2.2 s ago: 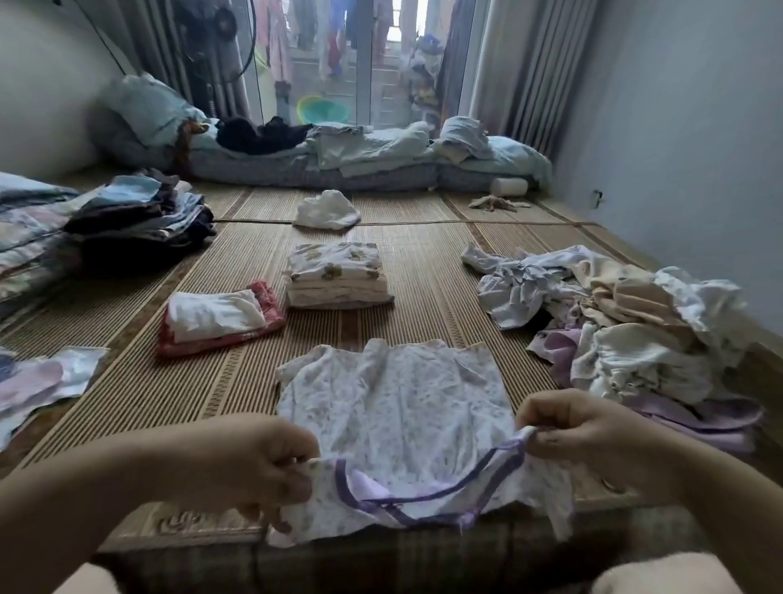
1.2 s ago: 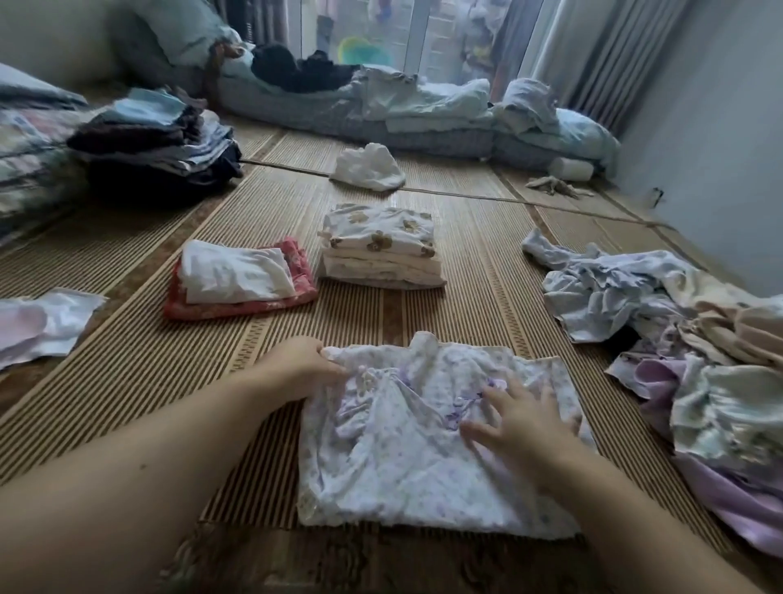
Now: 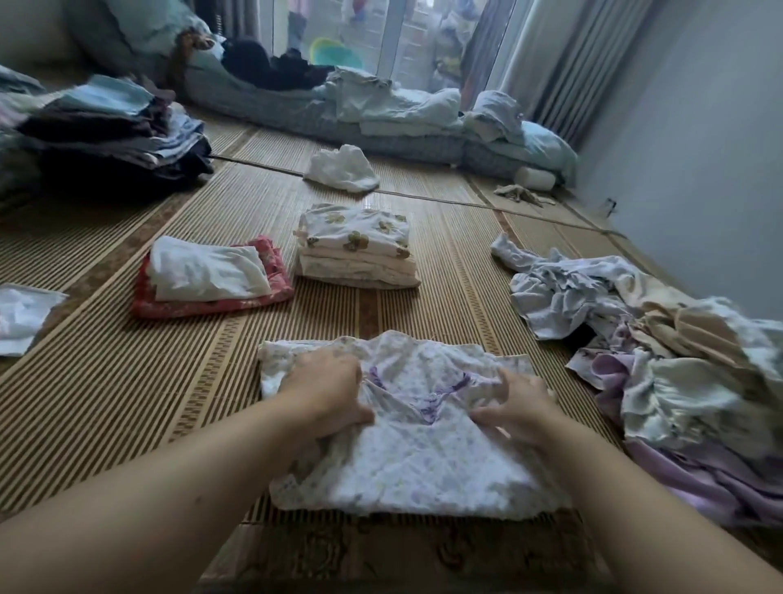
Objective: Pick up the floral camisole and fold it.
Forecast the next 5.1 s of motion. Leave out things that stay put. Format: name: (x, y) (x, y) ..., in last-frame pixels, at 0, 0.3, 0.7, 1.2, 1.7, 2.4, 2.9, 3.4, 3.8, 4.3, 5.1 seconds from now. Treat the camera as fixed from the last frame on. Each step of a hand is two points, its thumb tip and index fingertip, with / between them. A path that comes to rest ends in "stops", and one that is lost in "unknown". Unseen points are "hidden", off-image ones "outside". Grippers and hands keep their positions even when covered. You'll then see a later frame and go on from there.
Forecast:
floral camisole with purple trim: (416, 435) (414, 442) (415, 415) (408, 415) (389, 416) (398, 416) (404, 430) (414, 413) (420, 441) (407, 423) (417, 382)
left hand: (377, 413)/(357, 376) (356, 400)/(336, 397) (354, 322)/(342, 326) (362, 440)/(378, 383) (420, 508)/(370, 444) (311, 528)/(356, 495) (342, 393)/(341, 429) (334, 518)/(400, 440) (336, 453)/(306, 462) (361, 378)/(325, 341) (362, 394)/(379, 332)
right hand: (470, 409)/(495, 369) (482, 402)/(495, 404) (510, 340)/(512, 338) (414, 415)/(441, 396) (412, 409)/(393, 355) (445, 525)/(424, 504) (455, 411)/(452, 409) (439, 529)/(425, 438) (501, 465)/(499, 471) (461, 391)/(492, 376) (460, 389)/(460, 339)

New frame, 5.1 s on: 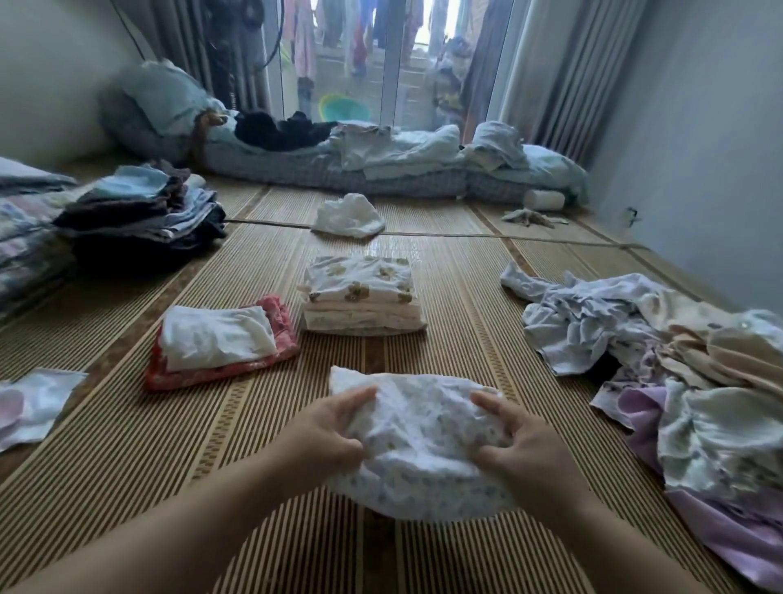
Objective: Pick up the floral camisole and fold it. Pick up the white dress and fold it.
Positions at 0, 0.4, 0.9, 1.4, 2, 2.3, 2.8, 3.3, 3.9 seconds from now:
floral camisole with purple trim: (420, 443) (362, 254) (360, 286) (359, 274) stops
white dotted dress: (722, 438) (722, 438) (722, 438) (722, 438) (722, 438) (720, 440) (688, 394) (529, 382) (414, 501)
left hand: (362, 460)/(379, 390) (332, 267)/(330, 231) (355, 275)/(329, 256) (500, 399)/(498, 329) (727, 467)/(732, 403) (728, 400)/(708, 391) (771, 326)/(747, 338) (440, 124)/(453, 150) (535, 500)/(497, 390)
right hand: (466, 449)/(462, 392) (402, 259)/(400, 224) (372, 269)/(391, 256) (512, 398)/(541, 330) (764, 466)/(778, 427) outside (778, 431)/(763, 412) outside/(751, 324) (494, 380)/(482, 369)

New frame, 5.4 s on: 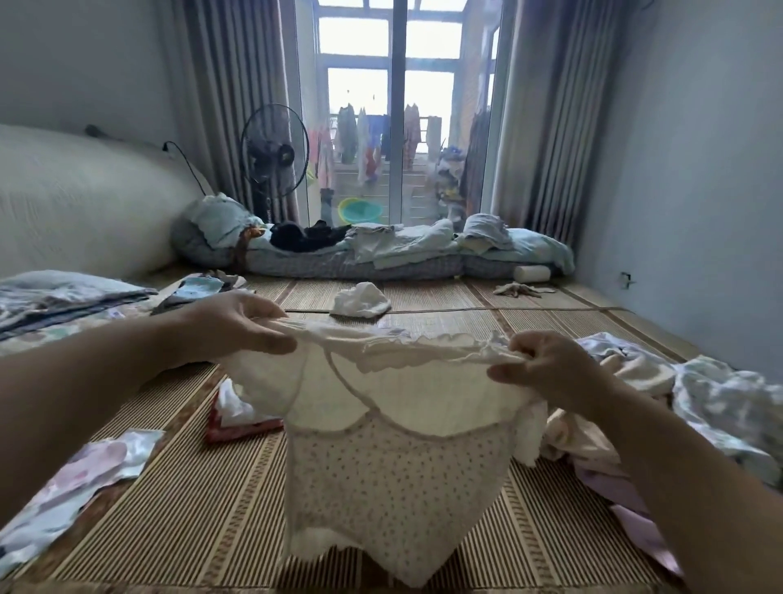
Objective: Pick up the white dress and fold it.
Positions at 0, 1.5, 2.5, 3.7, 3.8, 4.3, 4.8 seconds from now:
white dotted dress: (391, 441) (402, 478) (396, 522) (399, 540) (399, 534) (383, 496) (380, 522)
left hand: (296, 355)/(292, 342) (295, 340)/(285, 361) (329, 423)/(316, 444) (331, 459)/(323, 465) (336, 435)/(334, 437) (328, 425)/(321, 421) (302, 586)/(337, 554)
right hand: (488, 372)/(508, 374) (455, 330)/(456, 342) (462, 436)/(470, 435) (423, 448)/(429, 456) (429, 431)/(432, 437) (441, 412)/(448, 415) (427, 507)/(438, 483)

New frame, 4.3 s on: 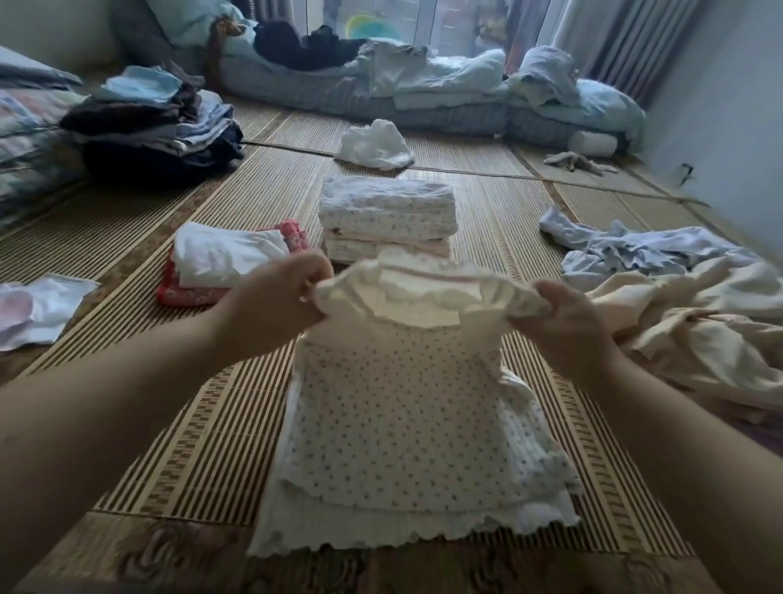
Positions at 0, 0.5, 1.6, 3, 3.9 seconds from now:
white dotted dress: (410, 410) (407, 451) (425, 416) (421, 379) (229, 255)
left hand: (336, 308)/(326, 302) (293, 536)/(347, 496) (354, 511)/(406, 471) (369, 393)/(398, 322) (224, 267)/(181, 233)
right hand: (504, 308)/(515, 314) (485, 445)/(486, 401) (500, 536)/(469, 488) (447, 409)/(445, 349) (246, 250)/(274, 236)

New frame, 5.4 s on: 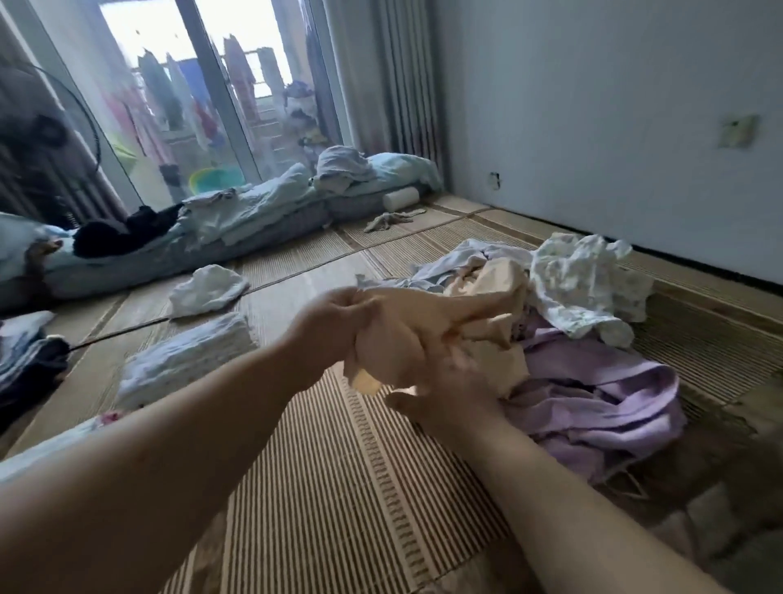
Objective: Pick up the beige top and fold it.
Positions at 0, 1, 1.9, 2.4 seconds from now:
beige top: (434, 331) (125, 425) (278, 479) outside
left hand: (375, 306)/(378, 316) outside (71, 565)/(97, 562) (23, 355)/(64, 331)
right hand: (388, 385)/(418, 328) (248, 277)/(248, 301) (300, 303)/(283, 288) outside/(40, 415)

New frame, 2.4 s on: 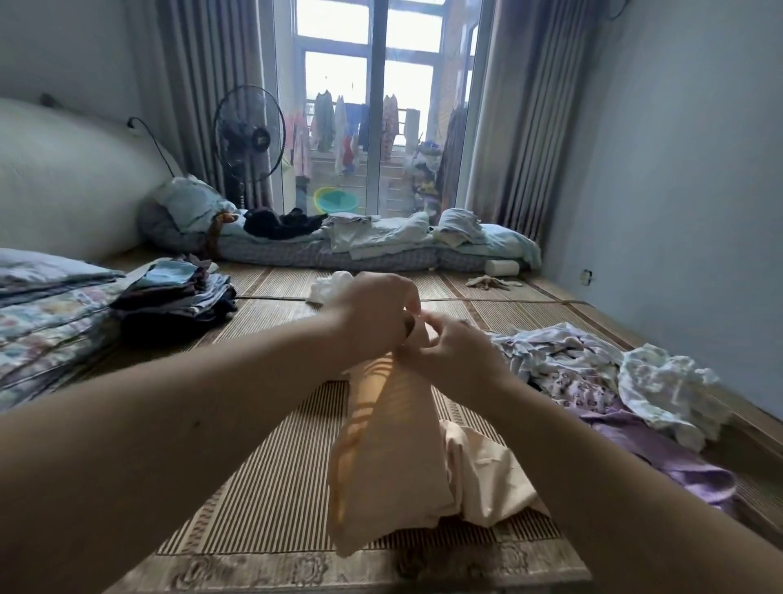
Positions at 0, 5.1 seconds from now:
beige top: (404, 447) (433, 494)
left hand: (408, 307)/(414, 301) (320, 481)/(326, 485)
right hand: (395, 341)/(402, 335) (552, 430)/(541, 444)

